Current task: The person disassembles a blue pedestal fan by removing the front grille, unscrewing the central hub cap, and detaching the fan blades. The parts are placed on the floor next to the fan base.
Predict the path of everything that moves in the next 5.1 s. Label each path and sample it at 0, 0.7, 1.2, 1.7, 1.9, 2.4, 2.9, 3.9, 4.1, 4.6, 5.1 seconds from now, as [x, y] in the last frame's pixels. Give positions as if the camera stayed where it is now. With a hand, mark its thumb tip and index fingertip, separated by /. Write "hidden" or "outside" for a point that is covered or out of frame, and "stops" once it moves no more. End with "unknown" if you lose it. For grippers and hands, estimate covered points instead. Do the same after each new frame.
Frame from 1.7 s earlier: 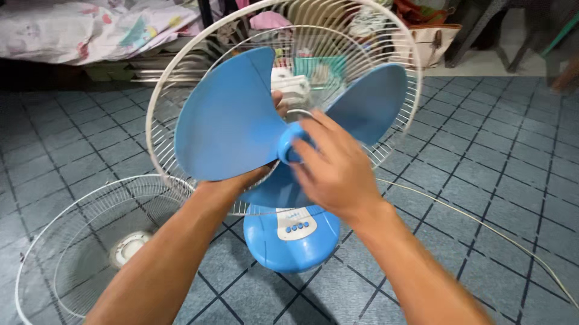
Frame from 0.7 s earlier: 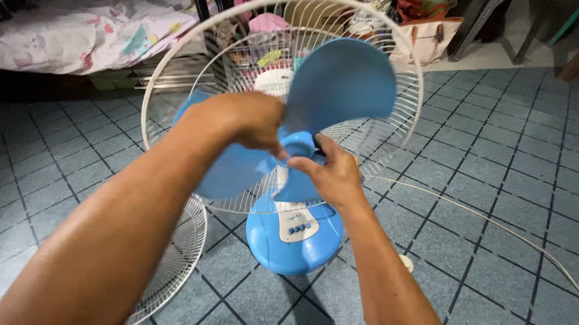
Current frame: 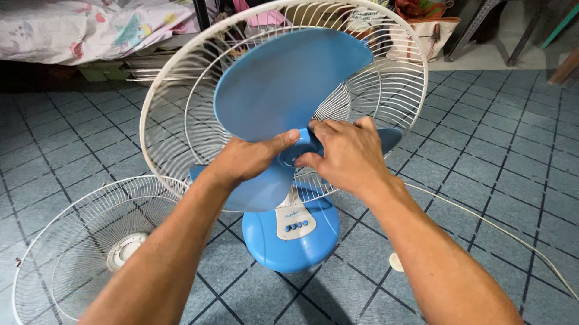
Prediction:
blue three-blade fan propeller: [299, 144] [292, 132] [282, 133] [300, 140] [300, 136] [294, 140] [292, 138] [292, 145] stops
blue-based fan with white rear grille: [289, 126] [281, 115] [276, 115] [290, 115] [291, 114] [292, 116] [285, 113] [288, 119] stops
left hand: [296, 134]/[294, 123] [293, 127]/[291, 114] [287, 130]/[286, 121] [304, 163]/[287, 136] [299, 156]/[282, 145] [302, 157]/[270, 142] [292, 159]/[266, 137] [291, 160]/[271, 141] [272, 173]/[267, 148] [259, 146]/[266, 140] [269, 150]/[277, 143]
right hand: [296, 165]/[311, 131] [299, 113]/[321, 78] [283, 125]/[307, 81] [317, 159]/[315, 142] [323, 147]/[316, 140] [321, 160]/[326, 147] [297, 162]/[310, 126] [292, 164]/[312, 136] [295, 160]/[310, 130] [296, 159]/[308, 129] [266, 170]/[312, 133]

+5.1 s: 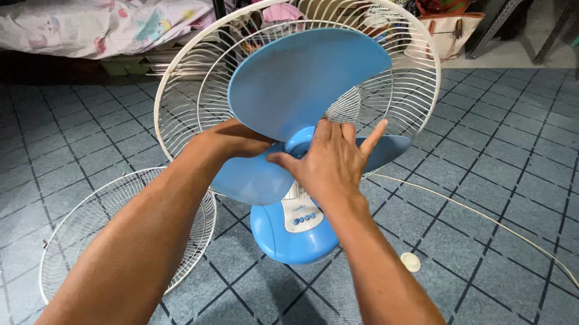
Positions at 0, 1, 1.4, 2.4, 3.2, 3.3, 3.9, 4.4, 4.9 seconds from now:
blue three-blade fan propeller: [303, 141] [300, 141] [305, 143] [302, 143] [308, 148] [306, 147] [303, 151] [297, 155] [312, 150]
blue-based fan with white rear grille: [299, 114] [296, 112] [300, 114] [299, 116] [307, 122] stops
left hand: [278, 145]/[286, 138] [288, 129]/[290, 106] [291, 126]/[292, 108] [292, 133]/[295, 112] [283, 143]/[288, 138] [287, 133]/[292, 128] [307, 111]/[312, 101] [280, 138]/[285, 128] [299, 170]/[287, 147]
right hand: [274, 165]/[322, 129] [282, 159]/[318, 133] [283, 156]/[321, 133] [281, 160]/[318, 134] [289, 169]/[323, 130] [288, 167]/[323, 129] [282, 165]/[318, 135] [308, 168]/[311, 126] [319, 162]/[325, 127]

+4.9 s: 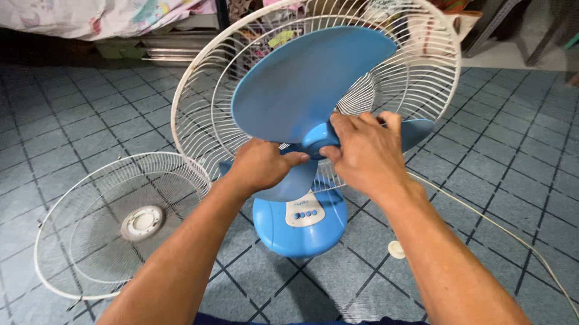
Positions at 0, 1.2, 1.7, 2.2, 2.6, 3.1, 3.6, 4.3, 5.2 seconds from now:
blue three-blade fan propeller: [319, 139] [317, 136] [330, 132] [327, 132] [328, 192] [337, 195] [335, 207] [275, 214] [207, 207]
blue-based fan with white rear grille: [317, 112] [308, 107] [315, 98] [311, 94] [290, 85] [318, 95] [318, 107] stops
left hand: [305, 159]/[292, 136] [260, 135]/[274, 133] [322, 124]/[340, 109] [315, 118]/[319, 107] [301, 89]/[295, 80] [323, 109]/[321, 106] [284, 107]/[321, 85] [196, 223]/[199, 222] [117, 229]/[130, 225]
right hand: [326, 151]/[334, 116] [336, 150]/[310, 133] [328, 145]/[313, 133] [317, 150]/[311, 137] [319, 208]/[316, 191] [333, 210]/[327, 197] [332, 220]/[326, 205] [278, 231]/[286, 200] [286, 231]/[288, 217]

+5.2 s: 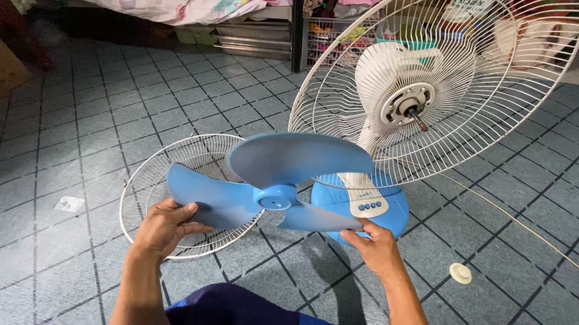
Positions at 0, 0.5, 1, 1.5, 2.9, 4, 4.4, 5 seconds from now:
blue three-blade fan propeller: [275, 197] [176, 155] [204, 174] [203, 173] [199, 184] [201, 190] stops
blue-based fan with white rear grille: [401, 112] [401, 112] [401, 112] [401, 112] [401, 112] [388, 118] [384, 118] [381, 123]
left hand: [193, 203]/[202, 201] [142, 206]/[144, 192] [164, 222]/[165, 221] [170, 219]/[170, 219] [209, 196]/[197, 187] [341, 216]/[336, 183] [326, 214]/[324, 190] [321, 208]/[317, 194]
right hand: [344, 233]/[346, 219] [332, 235]/[333, 218] [311, 235]/[312, 225] [237, 203]/[243, 191] [257, 201]/[262, 191] [358, 208]/[365, 189] [357, 209]/[365, 193] [351, 211]/[364, 194]

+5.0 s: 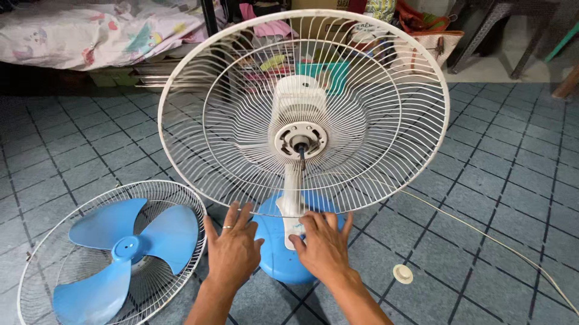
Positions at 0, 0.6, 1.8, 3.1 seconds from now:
left hand: [260, 243]/[254, 229] [268, 236]/[261, 218] [264, 213]/[256, 210] [276, 207]/[269, 203]
right hand: [291, 239]/[301, 218] [293, 239]/[300, 215] [314, 177]/[318, 166] [305, 158]/[307, 158]

